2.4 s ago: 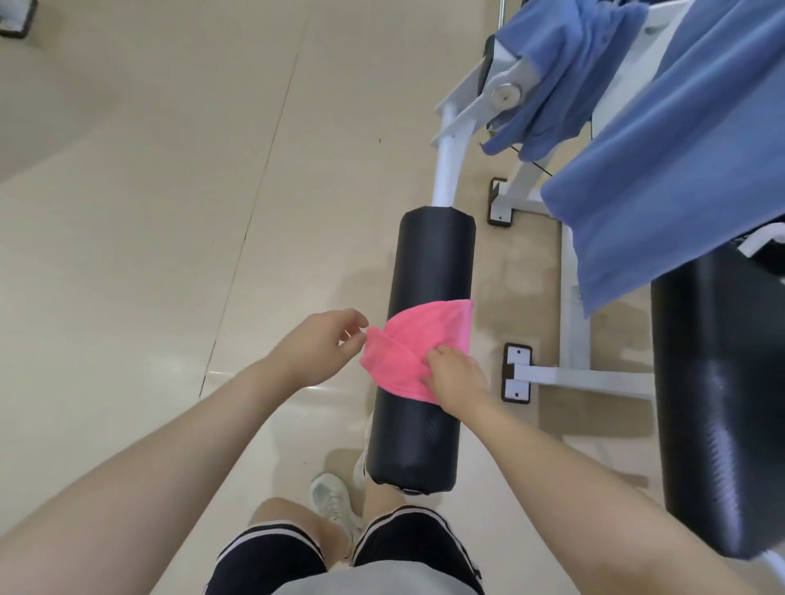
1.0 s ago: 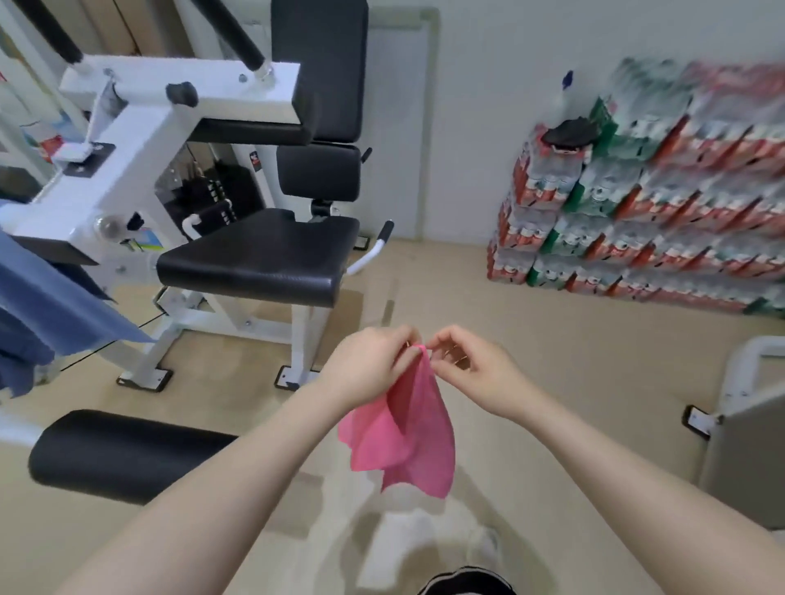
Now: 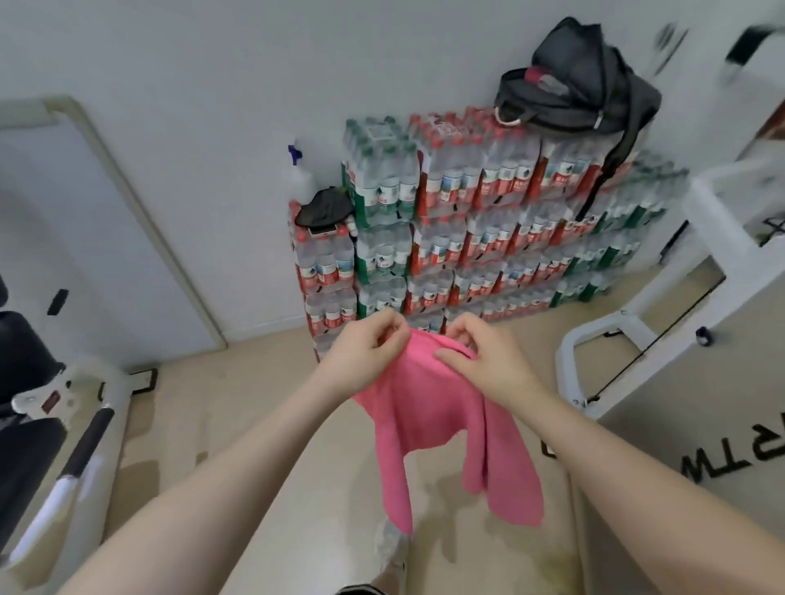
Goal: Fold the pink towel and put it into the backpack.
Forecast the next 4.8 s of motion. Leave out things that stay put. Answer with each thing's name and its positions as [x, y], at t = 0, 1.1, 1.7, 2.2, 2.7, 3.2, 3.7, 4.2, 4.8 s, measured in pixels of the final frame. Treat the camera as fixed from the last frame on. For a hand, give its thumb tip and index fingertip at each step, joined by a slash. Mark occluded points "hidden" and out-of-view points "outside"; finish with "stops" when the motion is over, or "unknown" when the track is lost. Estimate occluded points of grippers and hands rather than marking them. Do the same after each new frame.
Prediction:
pink towel: [435, 411] [445, 138] [422, 129] [409, 142] [390, 140] [414, 138] [412, 126] [442, 135] [428, 121]
left hand: [405, 330]/[405, 341] [403, 98]/[395, 104] [390, 88]/[381, 87] [367, 117]/[358, 119] [338, 94]/[337, 97] [408, 100]/[405, 114] [456, 123]/[449, 112] [454, 117]/[442, 107] [382, 106]/[379, 106]
right hand: [435, 349]/[446, 341] [470, 91]/[476, 98] [440, 82]/[446, 83] [389, 106]/[388, 106] [369, 96]/[370, 98] [433, 105]/[429, 106] [463, 113]/[465, 108] [488, 80]/[488, 82] [407, 84]/[401, 83]

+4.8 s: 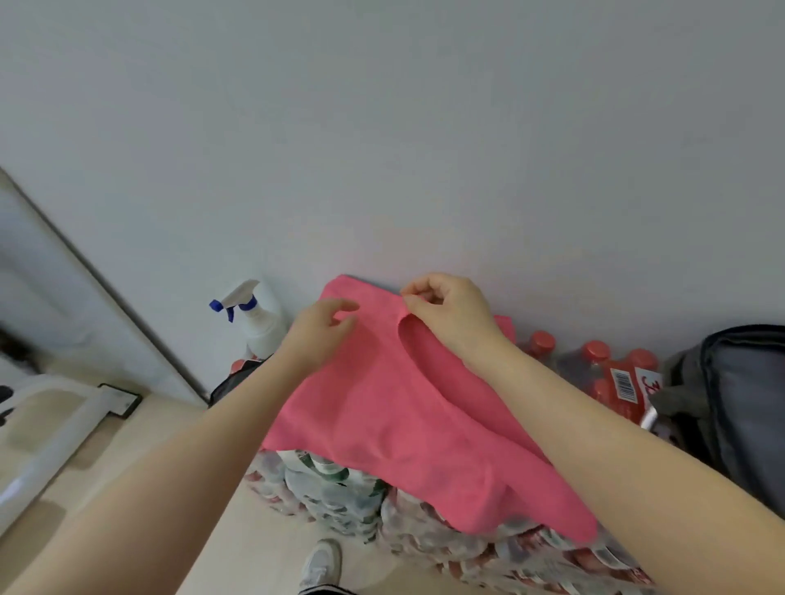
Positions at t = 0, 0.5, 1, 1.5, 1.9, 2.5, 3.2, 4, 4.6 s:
pink towel: [411, 411] [354, 388] [351, 387] [328, 377] [320, 375] [321, 378] [322, 378] outside [419, 462]
left hand: [353, 315]/[361, 303] [310, 305]/[317, 318] [328, 281]/[313, 296] [321, 259]/[317, 260] [330, 247]/[343, 253] [329, 252]/[332, 260] [290, 251]/[285, 259] [217, 492]/[217, 522] [318, 325]/[322, 334]
right hand: [408, 302]/[397, 296] [335, 284]/[329, 284] [330, 301]/[331, 302] [337, 281]/[333, 280] [319, 249]/[317, 249] [332, 257]/[343, 261] [387, 308]/[378, 312] outside/[579, 580] [578, 395]/[608, 403]

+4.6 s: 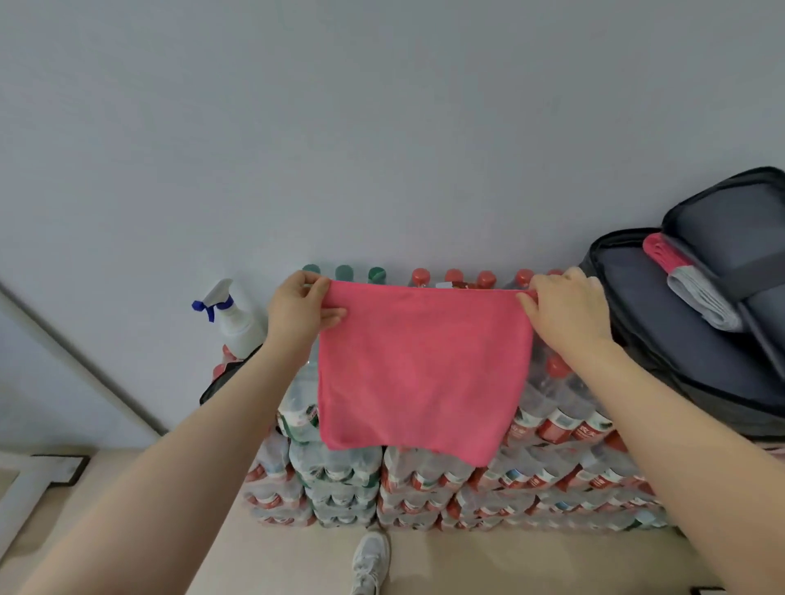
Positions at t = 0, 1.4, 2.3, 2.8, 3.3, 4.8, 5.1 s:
pink towel: [423, 366] [412, 334] [413, 340] [425, 334] [425, 315] [411, 307] [416, 310]
left hand: [322, 279]/[328, 284] [326, 337]/[313, 317] [305, 369]/[312, 381] [322, 393]/[334, 351] [344, 280]/[339, 300] [398, 306]/[392, 271] [404, 314]/[386, 266]
right hand: [522, 288]/[542, 292] [499, 343]/[509, 321] [499, 388]/[500, 394] [539, 375]/[528, 348] [517, 284]/[516, 296] [423, 294]/[435, 272] [485, 303]/[507, 297]

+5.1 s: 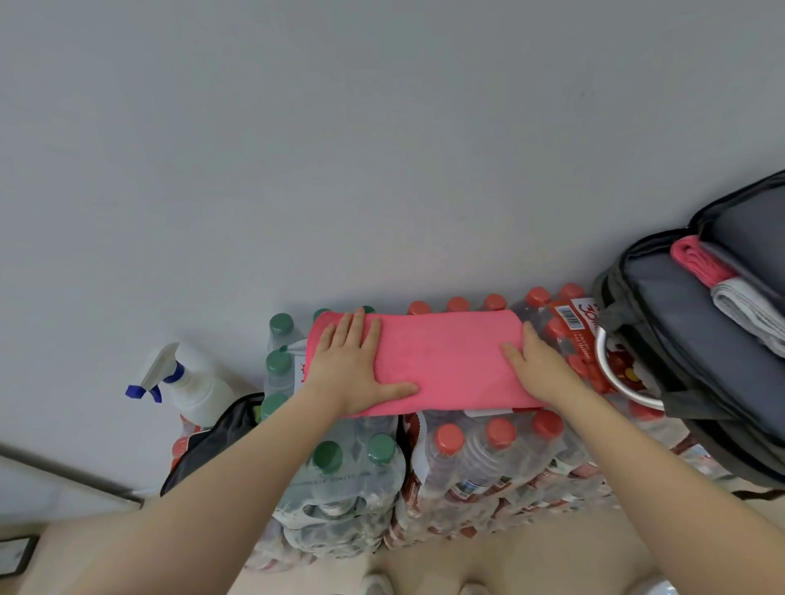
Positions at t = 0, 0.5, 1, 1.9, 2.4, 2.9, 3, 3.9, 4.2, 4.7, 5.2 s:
pink towel: [423, 361] [446, 357] [483, 364] [441, 363] [440, 361] [501, 358] [508, 357] [498, 351] [499, 343] [576, 325] [717, 368]
left hand: [417, 383]/[377, 309] [492, 380]/[471, 321] [476, 323]/[471, 297] [416, 325]/[394, 331] [405, 327]/[401, 334] [505, 298]/[509, 313] [506, 310]/[521, 323] [506, 329]/[505, 316] [507, 365]/[507, 323] [585, 332]/[591, 262] [730, 354]/[761, 282]
right hand: [504, 342]/[523, 326] [531, 342]/[525, 337] [504, 322]/[514, 328] [462, 356]/[459, 304] [469, 347]/[461, 303] [529, 301]/[505, 311] [518, 306]/[513, 318] [508, 372]/[497, 354] [510, 392]/[501, 348] [616, 295]/[625, 271] outside

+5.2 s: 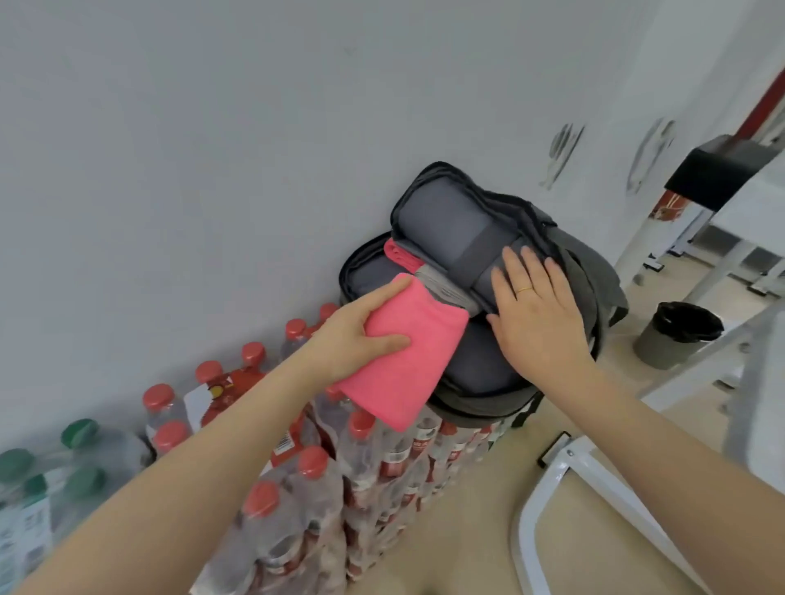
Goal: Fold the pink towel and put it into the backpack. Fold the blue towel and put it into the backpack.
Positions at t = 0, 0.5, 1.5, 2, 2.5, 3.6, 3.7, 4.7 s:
pink towel: [405, 353] [452, 339] [533, 321] [526, 314] hidden hidden hidden hidden
dark gray backpack: [491, 288] [512, 284] [522, 285] [530, 289] [539, 290] hidden hidden hidden
left hand: [409, 338]/[409, 271] [456, 318]/[458, 255] [518, 364]/[515, 335] [509, 330]/[507, 306] [439, 369]/[420, 349] unknown
right hand: [494, 324]/[504, 279] [510, 293]/[513, 271] [544, 257]/[543, 238] [537, 274]/[531, 236] [490, 351]/[504, 295] unknown

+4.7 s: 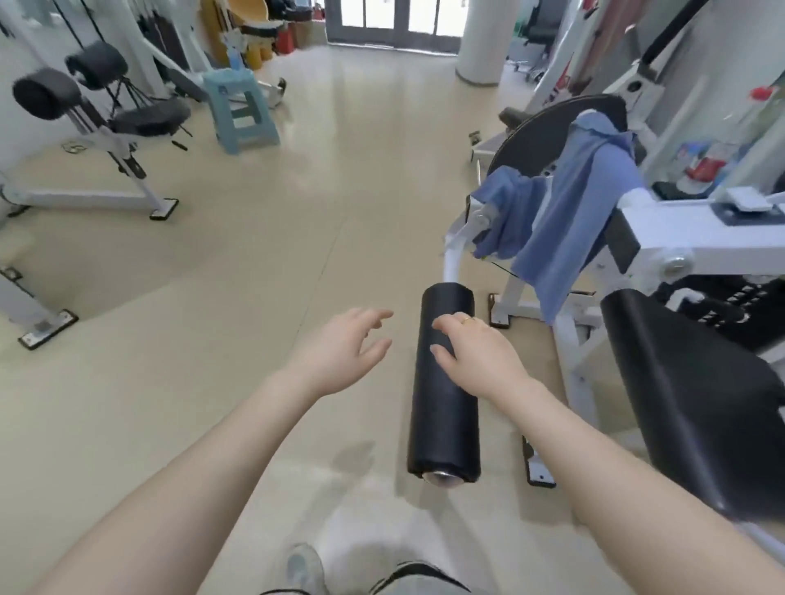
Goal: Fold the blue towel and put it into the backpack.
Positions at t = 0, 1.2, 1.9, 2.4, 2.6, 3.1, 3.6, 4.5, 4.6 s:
blue towel: [508, 211] [501, 204] [504, 165] [457, 225] [416, 302] [372, 446] outside hidden hidden
left hand: [388, 333]/[392, 306] [473, 123]/[483, 125] [478, 134]/[507, 124] [464, 153]/[459, 152] [430, 218]/[419, 225] [416, 518]/[388, 499] unknown
right hand: [433, 339]/[434, 318] [501, 180]/[515, 178] [523, 114]/[521, 112] [492, 164]/[486, 150] [439, 284]/[432, 271] [391, 509]/[417, 500] unknown

